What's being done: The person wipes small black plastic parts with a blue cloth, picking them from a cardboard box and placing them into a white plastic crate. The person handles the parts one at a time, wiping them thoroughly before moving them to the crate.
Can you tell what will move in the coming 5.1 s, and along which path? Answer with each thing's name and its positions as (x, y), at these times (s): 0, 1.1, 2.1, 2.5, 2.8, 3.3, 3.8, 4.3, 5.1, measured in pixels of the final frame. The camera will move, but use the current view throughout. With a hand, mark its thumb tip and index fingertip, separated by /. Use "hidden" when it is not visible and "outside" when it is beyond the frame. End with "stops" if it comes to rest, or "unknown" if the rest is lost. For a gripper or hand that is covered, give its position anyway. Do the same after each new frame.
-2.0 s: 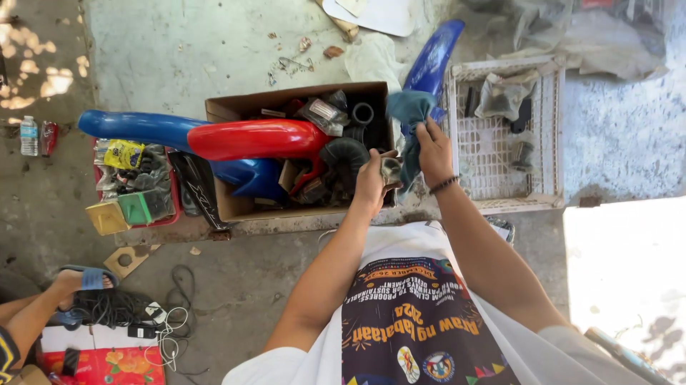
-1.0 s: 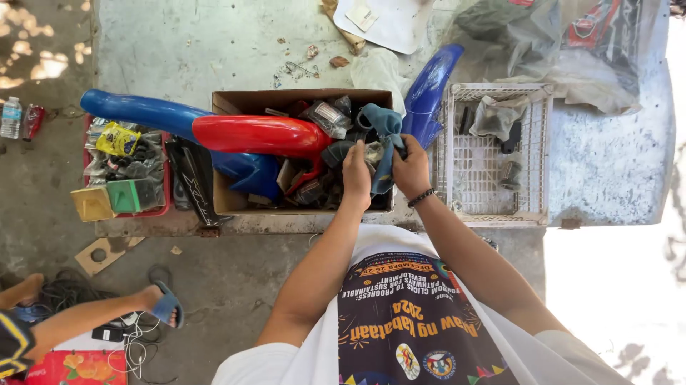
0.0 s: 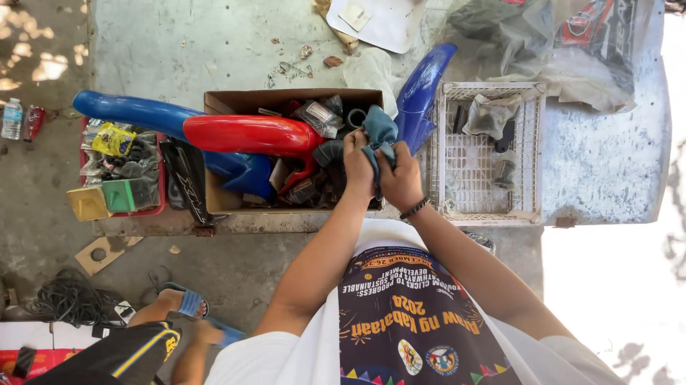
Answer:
blue cloth: (379, 136) (372, 131) (402, 160) (466, 174) (505, 167) (497, 149) (498, 154) (502, 169) (399, 157)
small dark part in clear wrapper: hidden (356, 140) (384, 176) (442, 183) (477, 180) (475, 190) (474, 201) hidden hidden
dusty beige plastic parts bag: (490, 114) (490, 114) (490, 114) (490, 114) (490, 114) (490, 114) (513, 144) (524, 151) (386, 170)
left hand: (359, 133)/(367, 128) (358, 137)/(363, 138) (387, 174)/(387, 171) (449, 178)/(450, 178) (487, 175)/(485, 173) (485, 147)/(474, 135) (488, 154)/(473, 148) (505, 156)/(490, 148) (370, 144)/(388, 146)
right hand: (377, 151)/(385, 158) (365, 155)/(378, 158) (408, 174)/(413, 173) (467, 186)/(472, 185) (506, 178)/(509, 180) (503, 158)/(504, 159) (503, 160)/(502, 165) (513, 179)/(510, 176) (399, 171)/(396, 168)

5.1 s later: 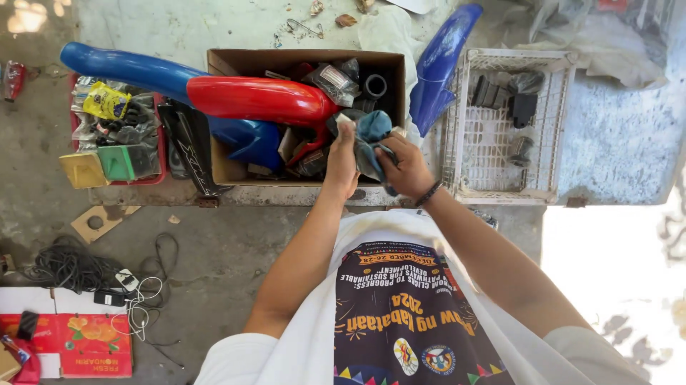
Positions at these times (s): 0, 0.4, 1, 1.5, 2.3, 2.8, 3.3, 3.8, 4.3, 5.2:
blue cloth: (374, 134) (388, 108) (399, 114) (364, 107) (394, 122) (360, 150) (411, 107) (376, 119) (381, 138) (386, 121)
dusty beige plastic parts bag: (360, 148) (358, 146) (361, 133) (337, 116) (369, 135) (347, 112) (367, 126) (374, 151) (380, 172) (344, 111)
left hand: (340, 117)/(365, 120) (337, 124)/(357, 131) (331, 107)/(355, 130) (330, 108)/(352, 110) (368, 123)/(356, 121) (345, 105)/(358, 110) (351, 106)/(353, 113) (364, 121)/(368, 112) (376, 132)/(391, 132) (377, 116)/(379, 109)
right hand: (374, 149)/(371, 146) (375, 127)/(375, 123) (412, 104)/(405, 104) (328, 147)/(336, 130) (387, 116)/(387, 122) (352, 160)/(355, 142) (436, 82)/(423, 94) (377, 117)/(392, 90) (385, 113)/(394, 116) (397, 115)/(397, 116)

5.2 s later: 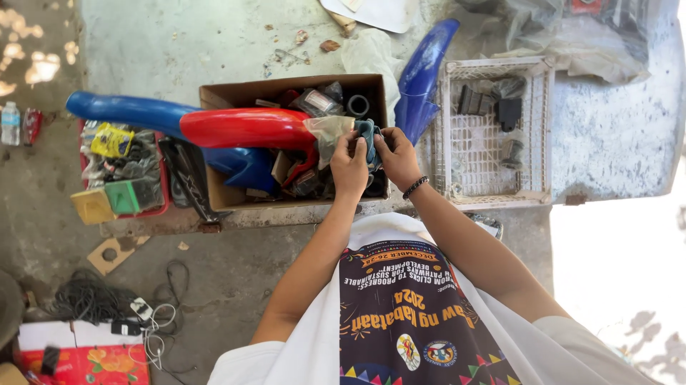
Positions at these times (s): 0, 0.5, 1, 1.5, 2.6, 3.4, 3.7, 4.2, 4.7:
blue cloth: (368, 141) (465, 141) (492, 133) (473, 125) (449, 144) (425, 129) (443, 133) (435, 137) (419, 154)
black ribbed rectangular plastic part: (475, 102) (475, 102) (475, 102) (478, 108) (452, 128) (371, 134) (386, 120) (392, 131) (398, 143)
left hand: (358, 139)/(359, 132) (461, 134)/(459, 133) (490, 136)/(481, 129) (471, 130)/(454, 118) (430, 119)/(447, 123) (348, 120)/(372, 107) (379, 111)/(385, 95) (366, 110)/(399, 107) (378, 123)/(412, 124)
right hand: (377, 135)/(378, 136) (472, 137)/(470, 139) (500, 140)/(502, 131) (482, 126)/(491, 119) (456, 146)/(449, 145) (431, 118)/(436, 104) (453, 120)/(459, 110) (444, 129)/(455, 111) (412, 143)/(412, 138)

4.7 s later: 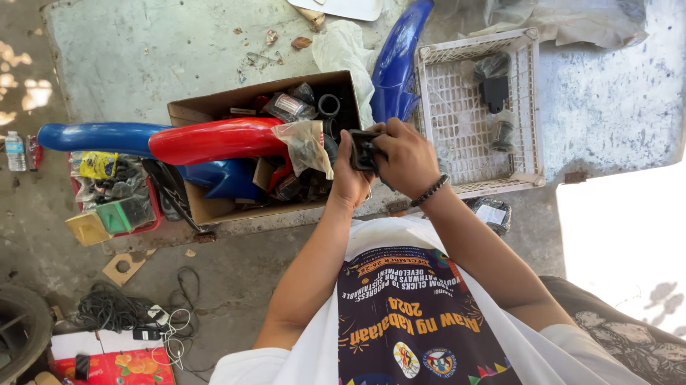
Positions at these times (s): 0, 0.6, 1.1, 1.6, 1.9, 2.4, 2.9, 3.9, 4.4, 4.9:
blue cloth: (384, 160) (390, 147) (356, 164) (387, 101) (381, 110) (379, 127) (349, 140) (369, 132) (398, 116) (392, 120)
black ribbed rectangular plastic part: (363, 150) (362, 146) (364, 143) (358, 147) (355, 141) (352, 134) (336, 126) (336, 122) (348, 111) (356, 111)
left hand: (339, 131)/(379, 126) (333, 129)/(369, 119) (342, 131)/(371, 121) (326, 124)/(360, 116) (320, 123)/(357, 117) (321, 119)/(358, 111) (304, 118)/(343, 107) (304, 115)/(337, 107) (307, 102)/(348, 96) (320, 104)/(356, 95)
right hand: (375, 150)/(374, 145) (396, 141)/(402, 131) (368, 148)/(366, 140) (413, 94)/(412, 96) (401, 109)/(414, 82) (390, 122)/(390, 103) (363, 142)/(358, 135) (379, 129)/(377, 122) (414, 107)/(419, 101) (402, 114)/(405, 102)

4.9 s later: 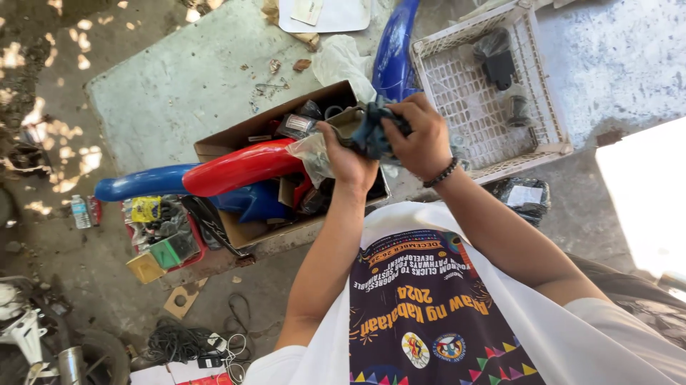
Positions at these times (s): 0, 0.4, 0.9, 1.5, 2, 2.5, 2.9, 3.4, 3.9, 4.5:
blue cloth: (378, 129) (386, 134) (383, 137) (384, 145) (386, 167) (388, 168) (379, 164) (368, 167) (383, 162) (355, 181)
black ribbed rectangular plastic part: (347, 126) (352, 128) (351, 131) (356, 134) (362, 150) (365, 145) (365, 145) (356, 150) (353, 156) (360, 143)
left hand: (313, 125)/(346, 111) (319, 126)/(352, 112) (319, 126)/(354, 113) (324, 133)/(355, 118) (327, 142)/(367, 134) (327, 140)/(366, 132) (325, 143)/(361, 128) (323, 151)/(351, 129) (317, 157)/(353, 129) (327, 145)/(346, 161)
right hand: (387, 122)/(388, 110) (396, 125)/(396, 112) (388, 133)/(388, 120) (388, 140)/(387, 128) (381, 172)/(380, 156) (383, 167)/(380, 156) (382, 166)/(379, 155) (369, 159)/(365, 155) (389, 149)/(387, 143) (358, 186)/(354, 179)

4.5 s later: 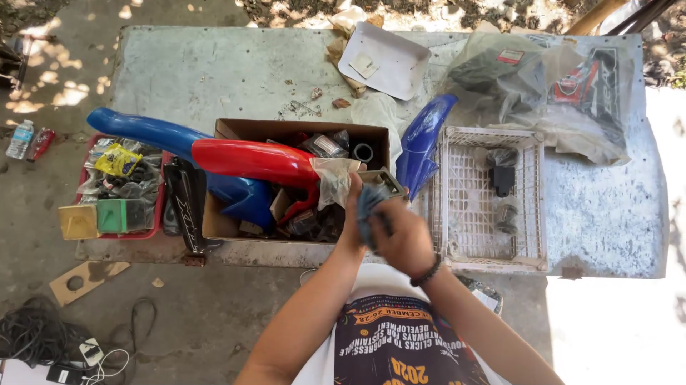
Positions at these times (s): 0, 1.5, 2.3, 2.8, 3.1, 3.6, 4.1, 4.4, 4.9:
blue cloth: (371, 212) (370, 201) (414, 224) (429, 186) (392, 196) (403, 211) (401, 214) (404, 203) (390, 198)
black ribbed rectangular plastic part: (383, 185) (377, 187) (392, 191) (379, 192) (373, 204) (369, 203) (371, 205) (378, 205) hidden
left hand: (353, 175)/(364, 194) (351, 181)/(372, 185) (360, 175)/(381, 160) (354, 175)/(376, 153) (364, 184)/(377, 160) (353, 187)/(366, 161) (357, 189)/(369, 162) (365, 190)/(379, 164) (365, 177)/(389, 170)
right hand: (372, 217)/(371, 210) (365, 206)/(363, 198) (423, 185)/(411, 176) (434, 177)/(446, 161) (399, 185)/(395, 176) (407, 190)/(402, 185) (399, 201)/(393, 197) (410, 193)/(406, 185) (380, 206)/(382, 193)

